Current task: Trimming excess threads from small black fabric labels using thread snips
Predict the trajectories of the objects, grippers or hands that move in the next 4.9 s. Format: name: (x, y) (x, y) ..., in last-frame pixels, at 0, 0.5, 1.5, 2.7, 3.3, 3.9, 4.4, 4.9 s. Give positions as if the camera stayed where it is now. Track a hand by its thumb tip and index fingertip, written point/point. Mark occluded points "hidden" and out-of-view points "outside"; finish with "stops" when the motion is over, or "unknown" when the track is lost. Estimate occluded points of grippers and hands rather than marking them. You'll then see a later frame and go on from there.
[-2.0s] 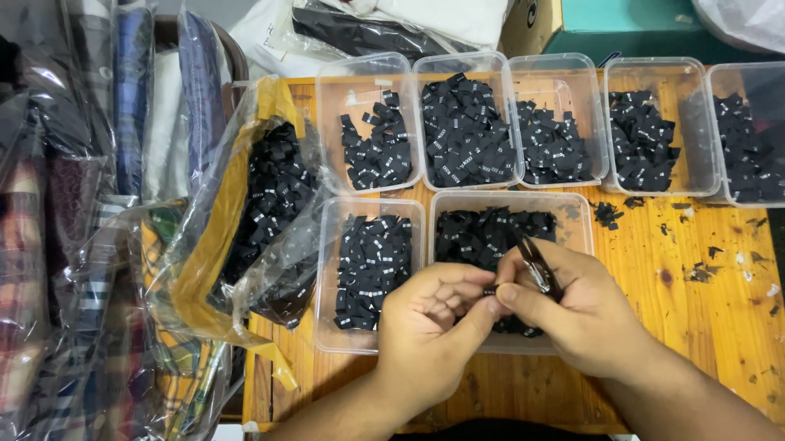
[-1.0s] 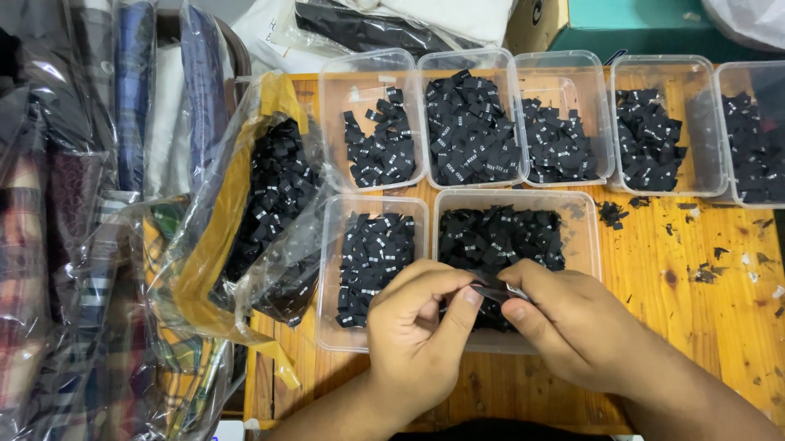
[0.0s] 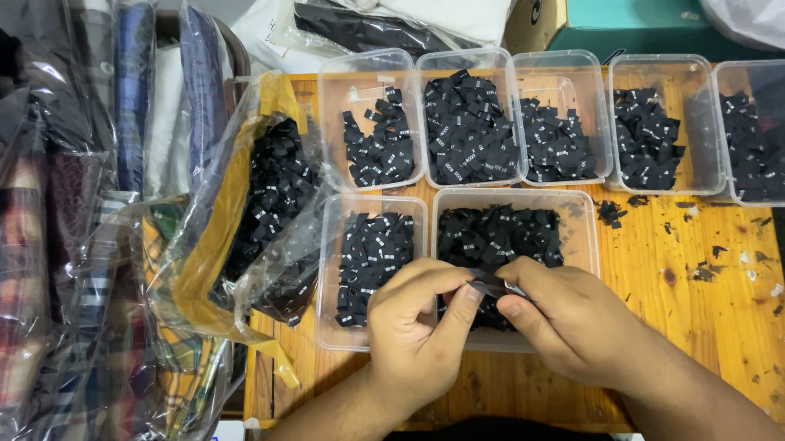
black thread snips: (503, 287) (503, 287) (501, 288) (558, 206) (532, 225) (520, 249) (550, 239) (542, 244)
left hand: (474, 285)/(482, 283) (472, 285)/(479, 286) (471, 283)/(478, 284) (465, 280)/(465, 241) (428, 269)/(423, 240) (430, 266)/(427, 241) (438, 270)/(440, 244) (489, 296)/(483, 259)
right hand: (505, 306)/(499, 295) (505, 307)/(501, 297) (505, 306)/(499, 298) (517, 214)/(519, 216) (519, 238)/(504, 218) (535, 266)/(531, 242) (524, 261)/(525, 263) (507, 283)/(512, 284)

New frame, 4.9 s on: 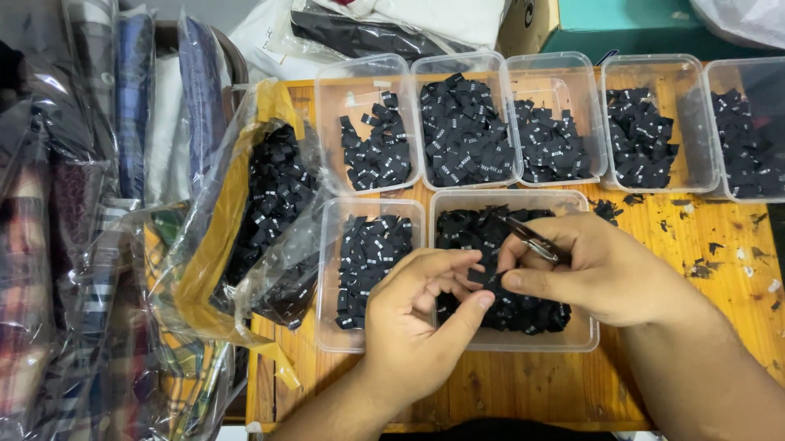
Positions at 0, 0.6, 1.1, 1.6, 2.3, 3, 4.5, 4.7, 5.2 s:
black thread snips: (537, 243) (540, 241) (526, 257) (491, 257) (488, 275) stops
small black fabric label: (488, 279) (473, 269) (477, 271) (463, 263) (463, 269) stops
left hand: (485, 294)/(478, 258) (467, 278)/(462, 269) (472, 281)/(467, 272) (458, 272)/(460, 269) stops
right hand: (504, 281)/(508, 282) (516, 262)/(502, 273) (493, 274)/(493, 280) (511, 266)/(489, 283) (496, 294)/(481, 288) (495, 295)/(485, 292) (493, 296)/(484, 291) (494, 297)/(484, 292) (492, 296)/(476, 290)

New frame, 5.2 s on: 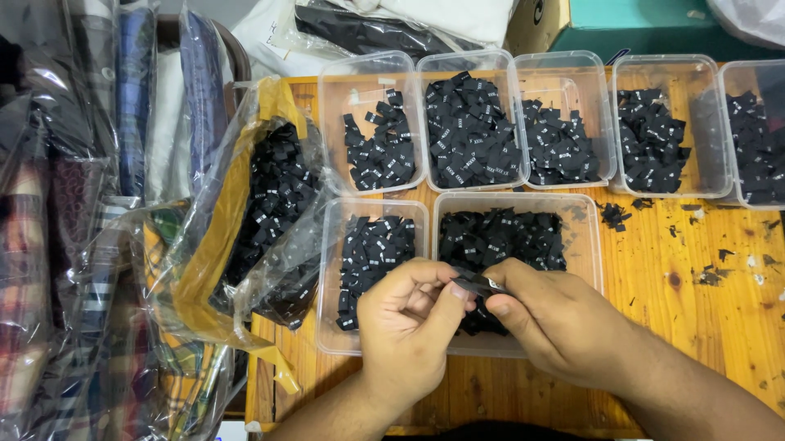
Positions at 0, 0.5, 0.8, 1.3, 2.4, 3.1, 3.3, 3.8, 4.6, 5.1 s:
black thread snips: (487, 283) (487, 284) (487, 284) (487, 284) (519, 267) (551, 238) (547, 241) (562, 273) (545, 275) (501, 289)
small black fabric label: (462, 281) (462, 281) (462, 281) (462, 280) (479, 280) (491, 276) (484, 280) (467, 308) (491, 293) (477, 294)
left hand: (462, 284)/(463, 282) (461, 284)/(461, 284) (461, 284)/(461, 284) (459, 285)/(457, 282) (474, 287)/(474, 275) (491, 304)/(479, 289) (483, 299)/(469, 291) (468, 308)/(454, 306) (496, 306)/(497, 290) (472, 296)/(478, 310)
right hand: (496, 305)/(478, 297) (496, 306)/(484, 299) (496, 305)/(487, 301) (496, 306)/(488, 297) (520, 285)/(506, 281) (516, 270)/(508, 269) (508, 271)/(502, 274) (510, 293)/(506, 281) (505, 288)/(504, 288) (521, 304)/(508, 316)

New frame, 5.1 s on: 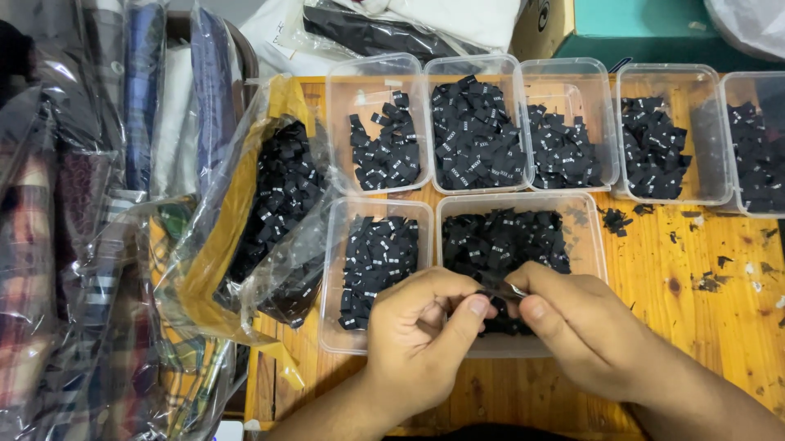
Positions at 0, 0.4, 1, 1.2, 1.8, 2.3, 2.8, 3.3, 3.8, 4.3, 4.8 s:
black thread snips: (507, 289) (505, 303) stops
right hand: (528, 304)/(513, 317) (522, 322)/(514, 322) stops

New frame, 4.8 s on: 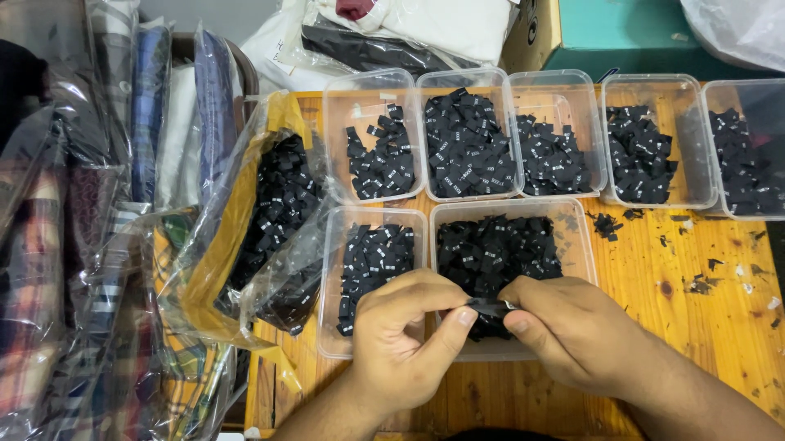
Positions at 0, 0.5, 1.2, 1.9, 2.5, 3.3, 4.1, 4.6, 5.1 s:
black thread snips: (497, 306) (496, 309) (495, 310) (502, 293) (538, 268) (609, 208) (702, 163) (520, 272) (556, 251)
small black fabric label: (473, 304) (473, 306) (473, 309) (474, 304) (485, 286) hidden hidden hidden hidden
left hand: (468, 307)/(473, 311) (471, 310)/(475, 313) (473, 310)/(477, 318) (472, 304)/(476, 312) (475, 304)/(483, 276) (466, 292)/(460, 249) (467, 291)/(466, 263) (435, 277)/(432, 262) (455, 283)/(458, 271)
right hand: (512, 323)/(511, 321) (512, 325)/(508, 319) (510, 326)/(507, 320) (520, 308)/(511, 308) (515, 284)/(505, 276) (557, 228)/(562, 224) (645, 170)/(674, 193) (550, 262)/(514, 248) (518, 262)/(515, 258)

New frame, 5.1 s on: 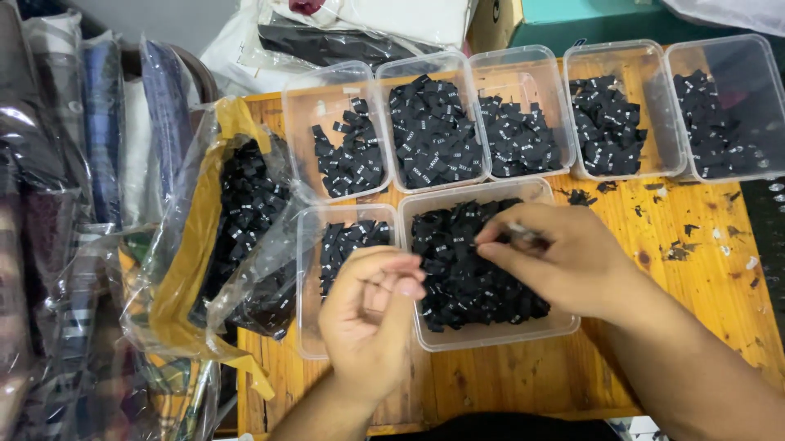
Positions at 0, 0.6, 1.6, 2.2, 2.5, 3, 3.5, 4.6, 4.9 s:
black thread snips: (521, 234) (499, 230) (518, 235) (514, 259) (496, 284) (507, 294) (508, 263) (502, 263) (501, 268)
small black fabric label: hidden (463, 271) (469, 278) (460, 284) (446, 293) (454, 303) (445, 291) (447, 302) (451, 304)
left hand: (413, 278)/(414, 266) (449, 296)/(442, 274) (435, 296)/(446, 275) (444, 296)/(436, 258) (436, 291)/(421, 259) (444, 301)/(416, 256) (453, 303)/(428, 268) (447, 310)/(406, 242) (454, 313)/(428, 258)
right hand: (485, 248)/(482, 244) (483, 252)/(456, 249) (483, 265)/(488, 269) (469, 283)/(475, 286) (453, 301)/(455, 301) (464, 322)/(450, 297) (463, 296)/(467, 291) (468, 298)/(463, 299) (463, 299)/(465, 301)

